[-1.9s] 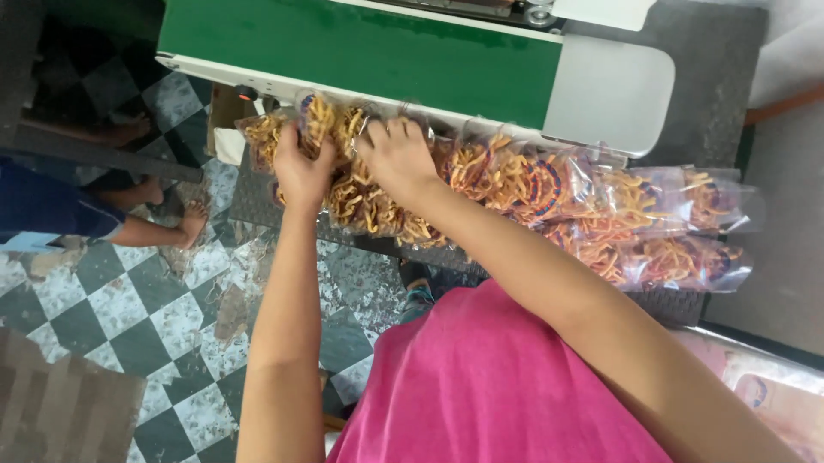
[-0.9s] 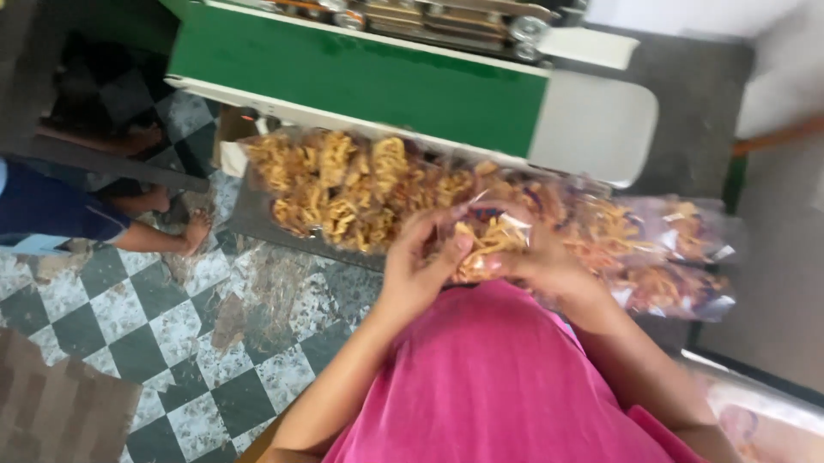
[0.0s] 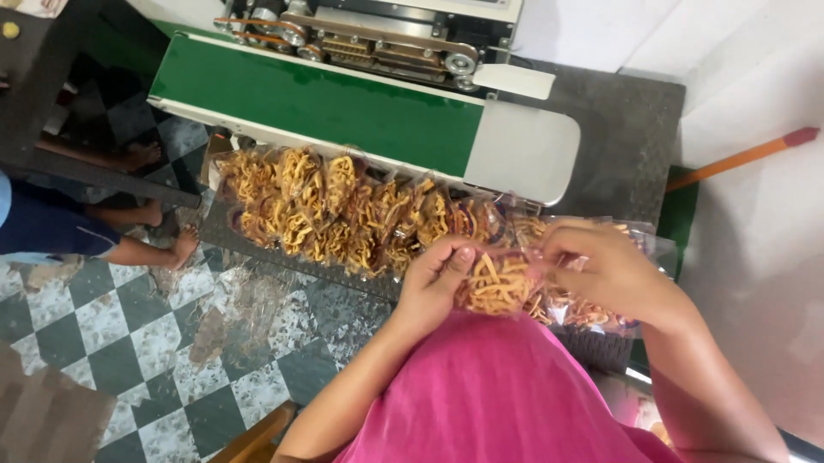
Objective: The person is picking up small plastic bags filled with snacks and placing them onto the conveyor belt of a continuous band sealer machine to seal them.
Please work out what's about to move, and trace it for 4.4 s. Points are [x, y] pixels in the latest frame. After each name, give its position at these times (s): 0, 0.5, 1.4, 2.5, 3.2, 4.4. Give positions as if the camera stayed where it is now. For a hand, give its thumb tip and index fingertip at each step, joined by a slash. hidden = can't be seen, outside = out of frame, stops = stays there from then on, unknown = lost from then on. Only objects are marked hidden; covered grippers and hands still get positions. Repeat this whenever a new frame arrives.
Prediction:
clear bag of snack sticks: [496, 280] [480, 234] [491, 102] [477, 87] [349, 49] [349, 49]
clear bag of snack sticks: [299, 175] [299, 175] [299, 175] [299, 175] [297, 168] [488, 257]
left hand: [468, 244]/[485, 245] [500, 227]/[498, 224] [481, 106]/[478, 114] [446, 80]/[444, 85] [290, 181]/[288, 178] [478, 266]/[477, 241]
right hand: [539, 272]/[545, 266] [502, 233]/[512, 222] [545, 112]/[534, 122] [526, 82]/[540, 89] [529, 84]/[545, 85] [493, 276]/[481, 243]

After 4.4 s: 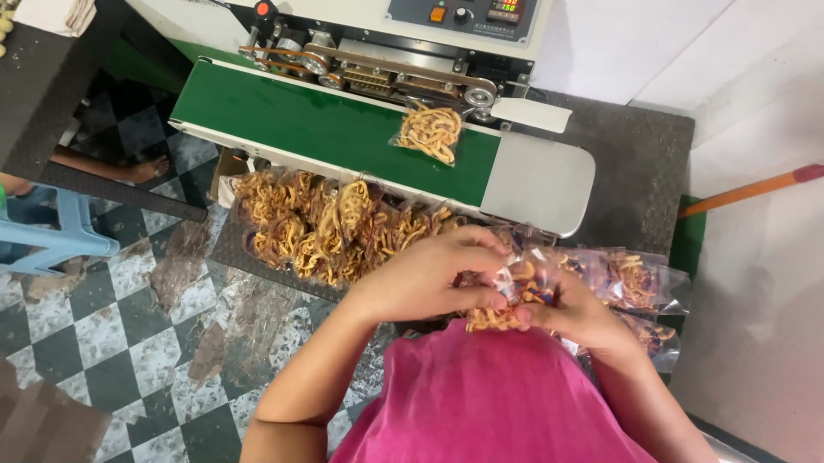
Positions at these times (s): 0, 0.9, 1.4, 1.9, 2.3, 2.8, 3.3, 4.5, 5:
clear bag of snack sticks: [509, 293] [508, 292] [500, 290] [532, 190] [530, 149] [518, 121] [466, 122] stops
clear bag of snack sticks: hidden hidden hidden hidden hidden hidden hidden [502, 288] [540, 284]
left hand: [506, 309]/[504, 283] [511, 263]/[506, 261] [498, 261]/[501, 262] [495, 169]/[492, 168] [499, 126]/[495, 131] [477, 114]/[472, 119] [386, 118]/[385, 108] [490, 282]/[494, 289] [513, 265]/[507, 249]
right hand: [515, 314]/[502, 280] [524, 269]/[525, 261] [526, 261]/[517, 268] [562, 177]/[569, 183] [564, 134]/[563, 139] [547, 121]/[560, 125] [542, 118]/[577, 110] [472, 330]/[465, 279] [523, 266]/[532, 258]

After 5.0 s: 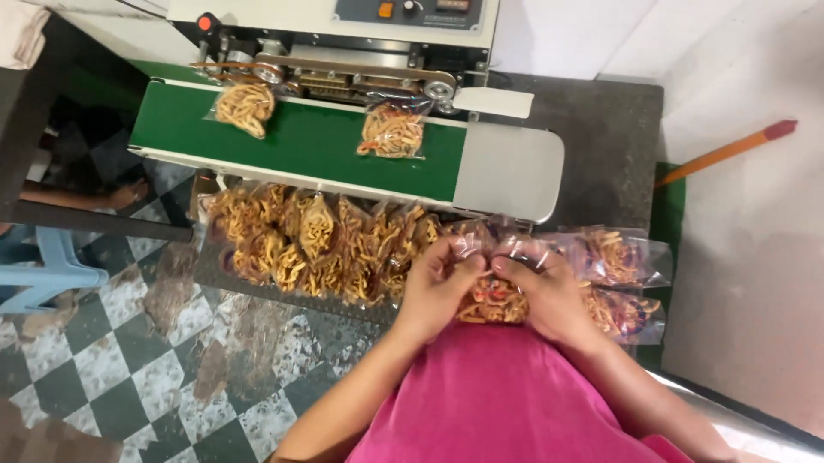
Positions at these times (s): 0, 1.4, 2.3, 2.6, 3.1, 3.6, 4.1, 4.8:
clear bag of snack sticks: [493, 286] [452, 144] [457, 93] [438, 86] [341, 83] stops
clear bag of snack sticks: [315, 225] [315, 225] [315, 225] [315, 225] [313, 217] [348, 232] [493, 264] [492, 305]
left hand: [482, 259]/[477, 243] [466, 148]/[465, 148] [441, 108]/[437, 114] [393, 109]/[391, 103] [322, 239]/[304, 228] [325, 223]/[330, 216] [496, 303]/[488, 258] [490, 284]/[488, 280]
right hand: [493, 259]/[503, 249] [529, 145]/[526, 152] [514, 106]/[526, 110] [502, 104]/[522, 110] [502, 108]/[521, 107] [482, 290]/[480, 250] [489, 287]/[481, 255] [500, 283]/[491, 272]

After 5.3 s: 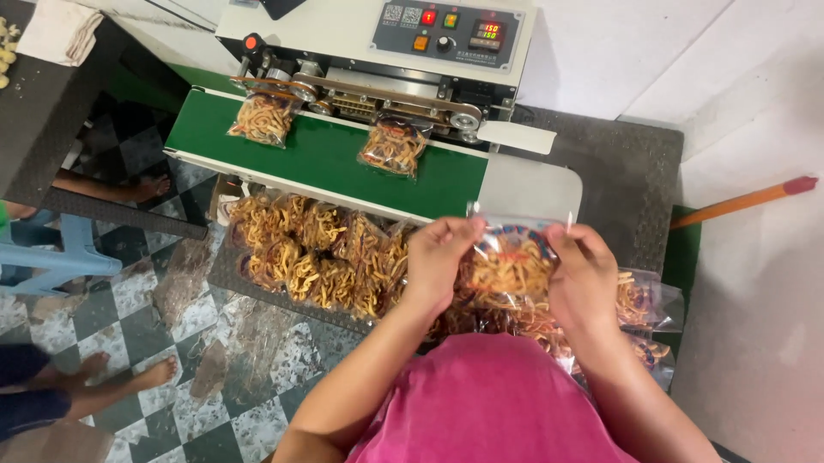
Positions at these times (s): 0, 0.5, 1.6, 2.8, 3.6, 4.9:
clear bag of snack sticks: [511, 262] [512, 188] [480, 161] [346, 147] stops
clear bag of snack sticks: hidden hidden hidden [361, 245] [491, 293] [520, 347]
left hand: [482, 217]/[476, 228] [483, 158]/[479, 166] [336, 195]/[337, 181] [372, 279]/[364, 280] [496, 312]/[477, 280] [515, 339]/[523, 332]
right hand: [549, 229]/[554, 234] [546, 168]/[552, 168] [528, 139]/[550, 151] [546, 278]/[548, 276] [471, 339]/[477, 268] [510, 352]/[504, 336]

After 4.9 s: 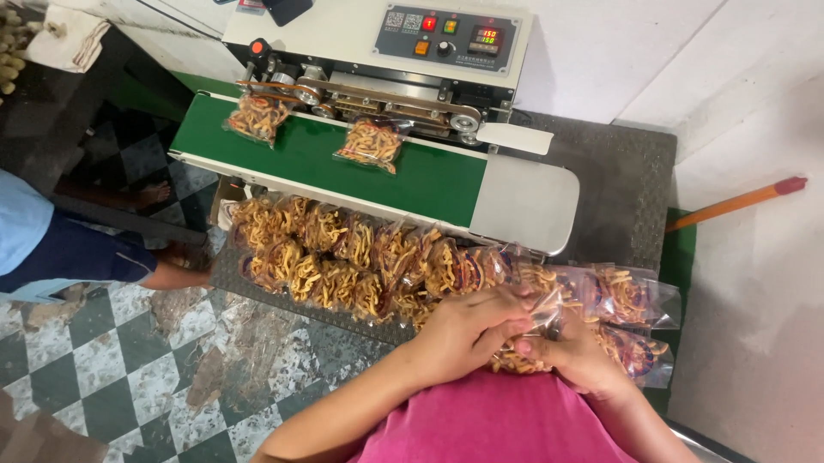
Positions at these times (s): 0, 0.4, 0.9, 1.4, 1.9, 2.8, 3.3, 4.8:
clear bag of snack sticks: [525, 337] [507, 304] [518, 289] [537, 198] [529, 159] [491, 147] [460, 146] [460, 146]
clear bag of snack sticks: hidden hidden hidden hidden hidden hidden [394, 246] [533, 329]
left hand: [521, 326]/[529, 319] [510, 271]/[509, 262] [497, 248]/[500, 254] [490, 190]/[484, 190] [486, 149]/[484, 152] [403, 166]/[404, 157] [401, 261]/[394, 247] [549, 298]/[565, 297]
right hand: [515, 342]/[509, 328] [518, 307]/[516, 270] [532, 278]/[536, 277] [540, 201]/[542, 209] [552, 157]/[554, 163] [530, 139]/[548, 148] [542, 151]/[553, 150] [528, 312]/[528, 293]

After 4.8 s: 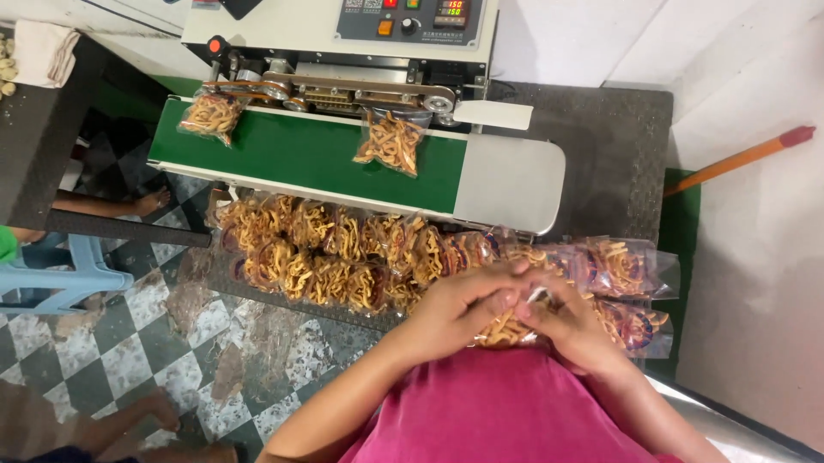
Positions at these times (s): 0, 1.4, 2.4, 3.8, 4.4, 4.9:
clear bag of snack sticks: [511, 319] [399, 278] [476, 148] [380, 171] stops
clear bag of snack sticks: [426, 252] [426, 252] [426, 252] [425, 252] [432, 257] [447, 285]
left hand: [518, 290]/[535, 287] [472, 233]/[471, 240] [462, 132]/[460, 135] [429, 282]/[406, 251] [425, 263]/[417, 248] [397, 260]/[411, 262]
right hand: [507, 301]/[509, 280] [516, 262]/[565, 197] [520, 131]/[519, 130] [501, 121]/[516, 125] [550, 281]/[540, 271] [481, 348]/[486, 246]

